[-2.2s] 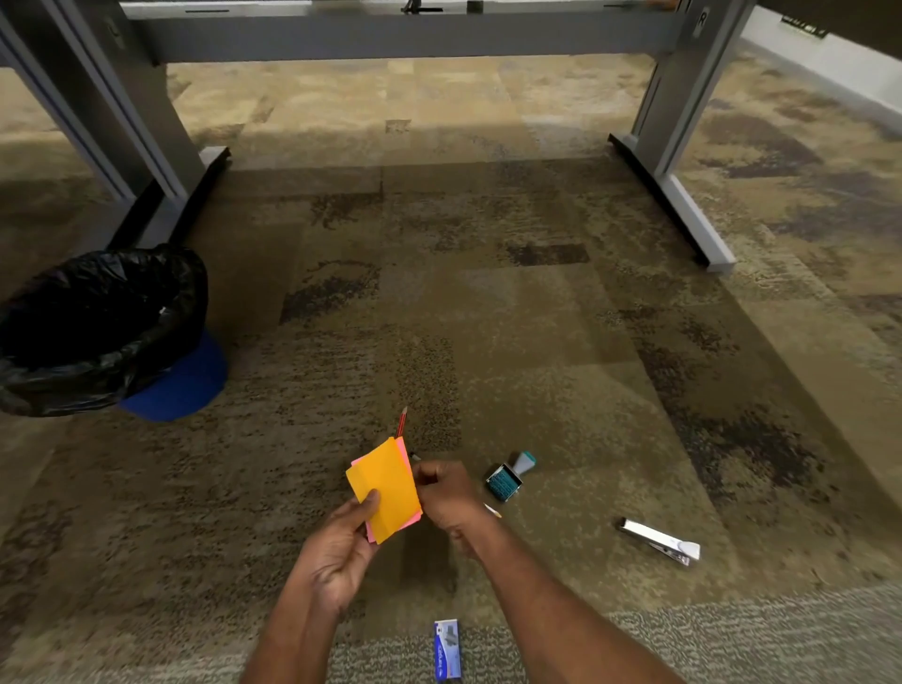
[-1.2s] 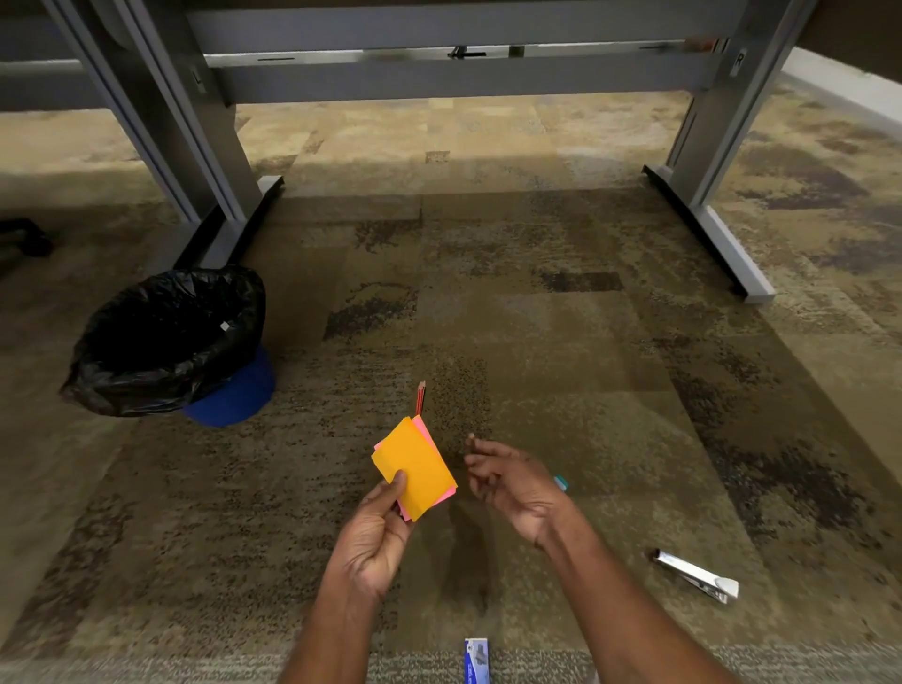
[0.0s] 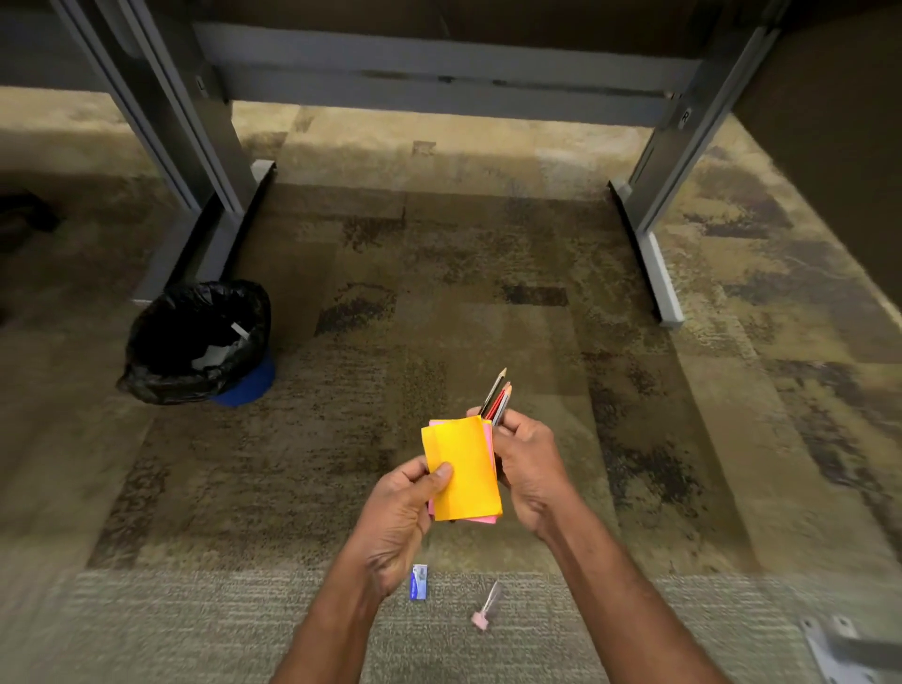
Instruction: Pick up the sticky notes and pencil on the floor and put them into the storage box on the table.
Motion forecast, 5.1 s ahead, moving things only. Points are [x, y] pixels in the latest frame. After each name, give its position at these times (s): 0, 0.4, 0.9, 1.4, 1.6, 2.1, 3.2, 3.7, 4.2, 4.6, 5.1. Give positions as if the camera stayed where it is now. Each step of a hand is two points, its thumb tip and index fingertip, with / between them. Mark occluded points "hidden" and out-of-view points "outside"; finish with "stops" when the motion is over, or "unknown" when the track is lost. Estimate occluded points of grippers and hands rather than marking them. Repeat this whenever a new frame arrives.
orange and pink sticky notes: [462, 470] [462, 185] hidden hidden hidden hidden outside outside outside outside outside
bunch of pencils: [493, 405] [678, 242] hidden hidden hidden outside outside outside stops
left hand: [449, 470]/[458, 459] [430, 232]/[448, 206] unknown
right hand: [470, 424]/[467, 419] [772, 123]/[765, 102] unknown

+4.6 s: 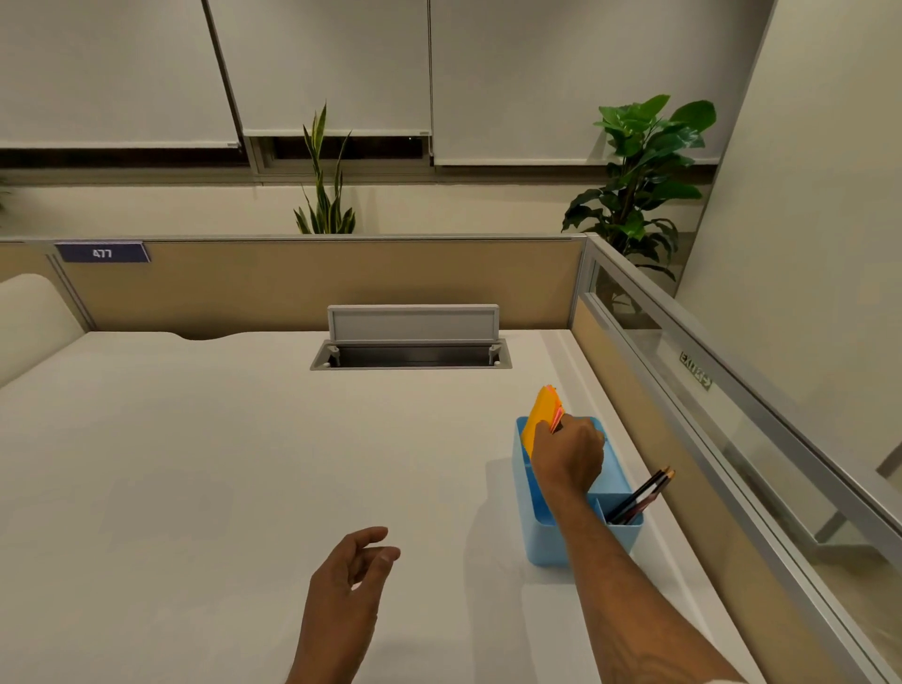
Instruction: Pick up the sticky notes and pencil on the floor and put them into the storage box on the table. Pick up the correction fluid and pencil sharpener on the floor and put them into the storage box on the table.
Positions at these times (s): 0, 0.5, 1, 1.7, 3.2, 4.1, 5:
orange and pink sticky notes: [543, 419] [534, 431] [536, 438] [538, 447] stops
left hand: [390, 558]/[393, 537] [375, 549]/[377, 531] [302, 512]/[274, 443] unknown
right hand: [552, 422]/[549, 439] [531, 427]/[544, 440] [446, 443]/[467, 415] unknown

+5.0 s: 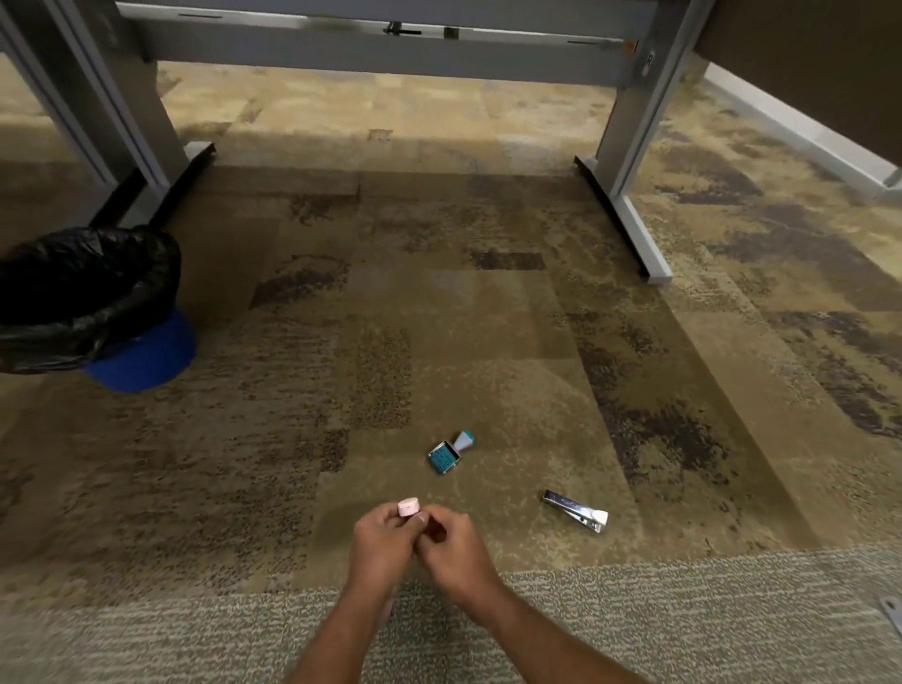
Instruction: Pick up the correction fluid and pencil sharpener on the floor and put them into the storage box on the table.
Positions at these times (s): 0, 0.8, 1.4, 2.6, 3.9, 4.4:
pink correction fluid: [407, 512] [356, 511] [403, 435] hidden hidden hidden
teal pencil sharpener: [450, 453] [453, 465] [478, 443] hidden outside outside
left hand: [423, 525]/[421, 517] [382, 512]/[379, 500] [421, 453]/[412, 424] unknown
right hand: [415, 537]/[400, 529] [482, 478]/[466, 446] [480, 443]/[474, 430] unknown

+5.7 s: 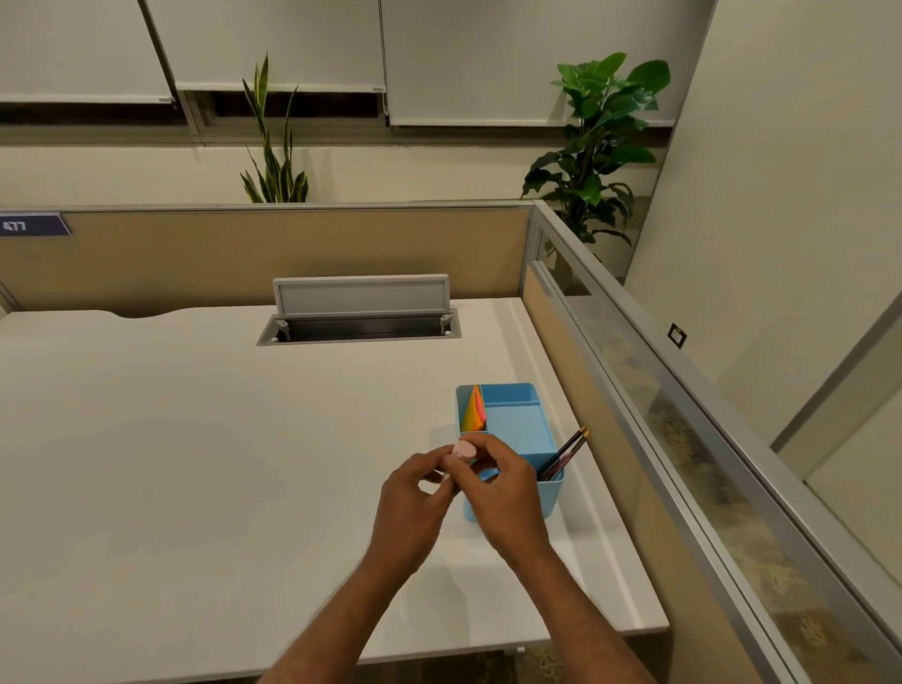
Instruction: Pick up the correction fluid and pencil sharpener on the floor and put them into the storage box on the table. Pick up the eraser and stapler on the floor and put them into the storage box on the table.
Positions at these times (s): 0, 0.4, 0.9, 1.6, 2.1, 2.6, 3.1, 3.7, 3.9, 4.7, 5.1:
pink correction fluid: [461, 456] [530, 455] hidden hidden hidden hidden hidden hidden hidden hidden hidden
left hand: [462, 469]/[457, 442] [423, 472]/[403, 430] [405, 477]/[382, 431] [250, 546]/[191, 454] unknown
right hand: [457, 450]/[466, 433] [519, 454]/[526, 435] [500, 477]/[502, 463] [367, 512]/[380, 470] unknown

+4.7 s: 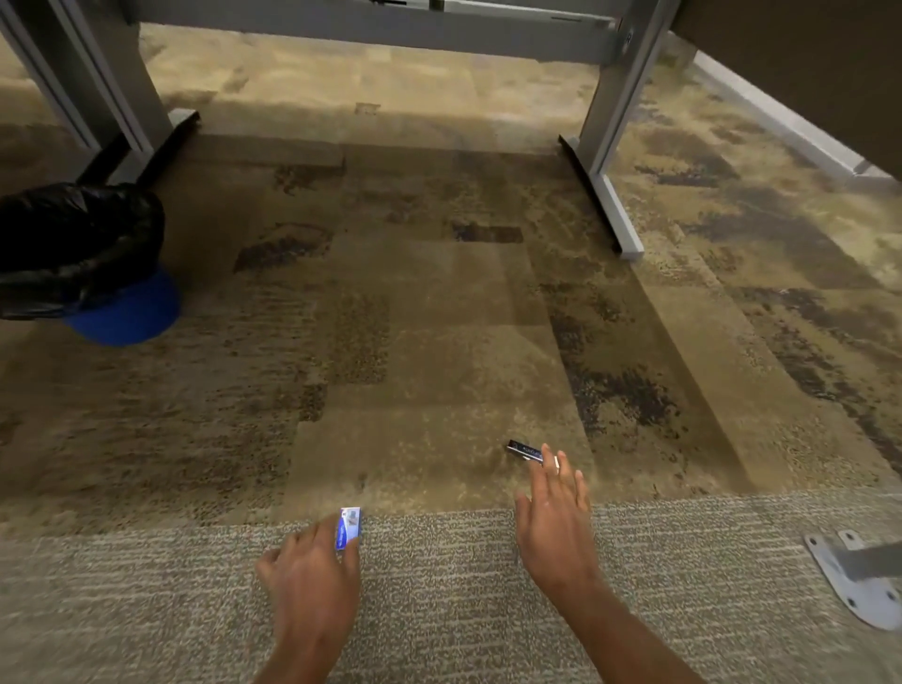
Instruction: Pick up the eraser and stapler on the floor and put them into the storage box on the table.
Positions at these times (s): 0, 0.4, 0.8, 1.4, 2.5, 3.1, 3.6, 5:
blue and white eraser: [348, 529] [348, 529] [355, 521] [357, 491] hidden hidden hidden hidden
white and silver stapler: [533, 454] [533, 454] [525, 465] [519, 469] hidden hidden hidden outside
left hand: [358, 558]/[338, 530] [367, 526]/[345, 489] [358, 536]/[344, 511] [368, 500]/[364, 484] unknown

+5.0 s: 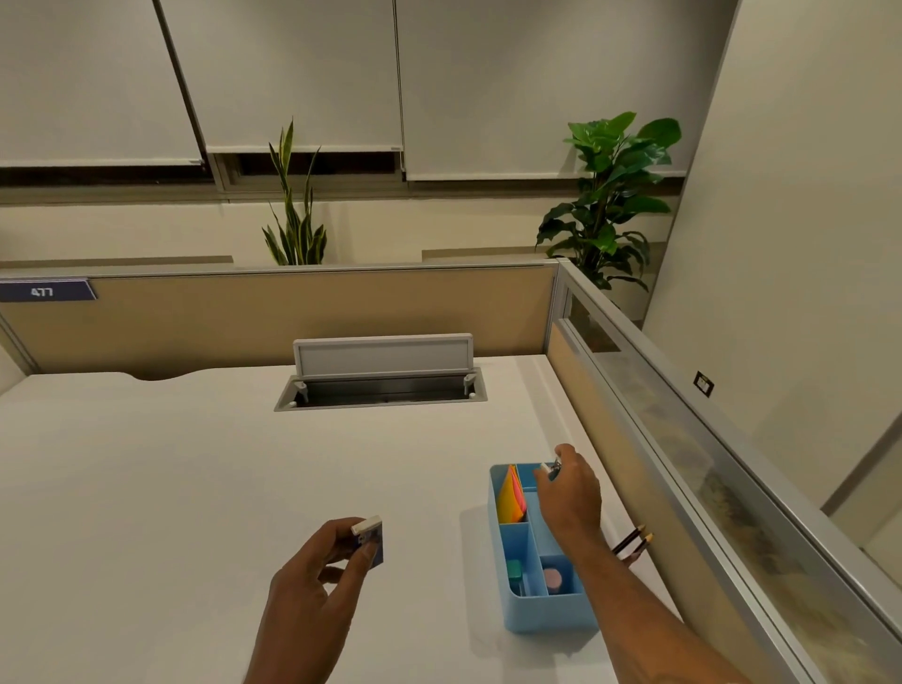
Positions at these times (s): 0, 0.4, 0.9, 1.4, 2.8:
blue and white eraser: [369, 540] [369, 547] [369, 553] [415, 539] [560, 474]
white and silver stapler: [551, 470] [531, 477] stops
left hand: [366, 555]/[377, 537] [366, 562]/[375, 544] [369, 568]/[377, 550] [411, 544]/[423, 520] [326, 549]/[334, 530]
right hand: [537, 469]/[554, 452] [527, 467]/[542, 464] [555, 462]/[557, 457] [425, 536]/[421, 519] [561, 471]/[564, 468]

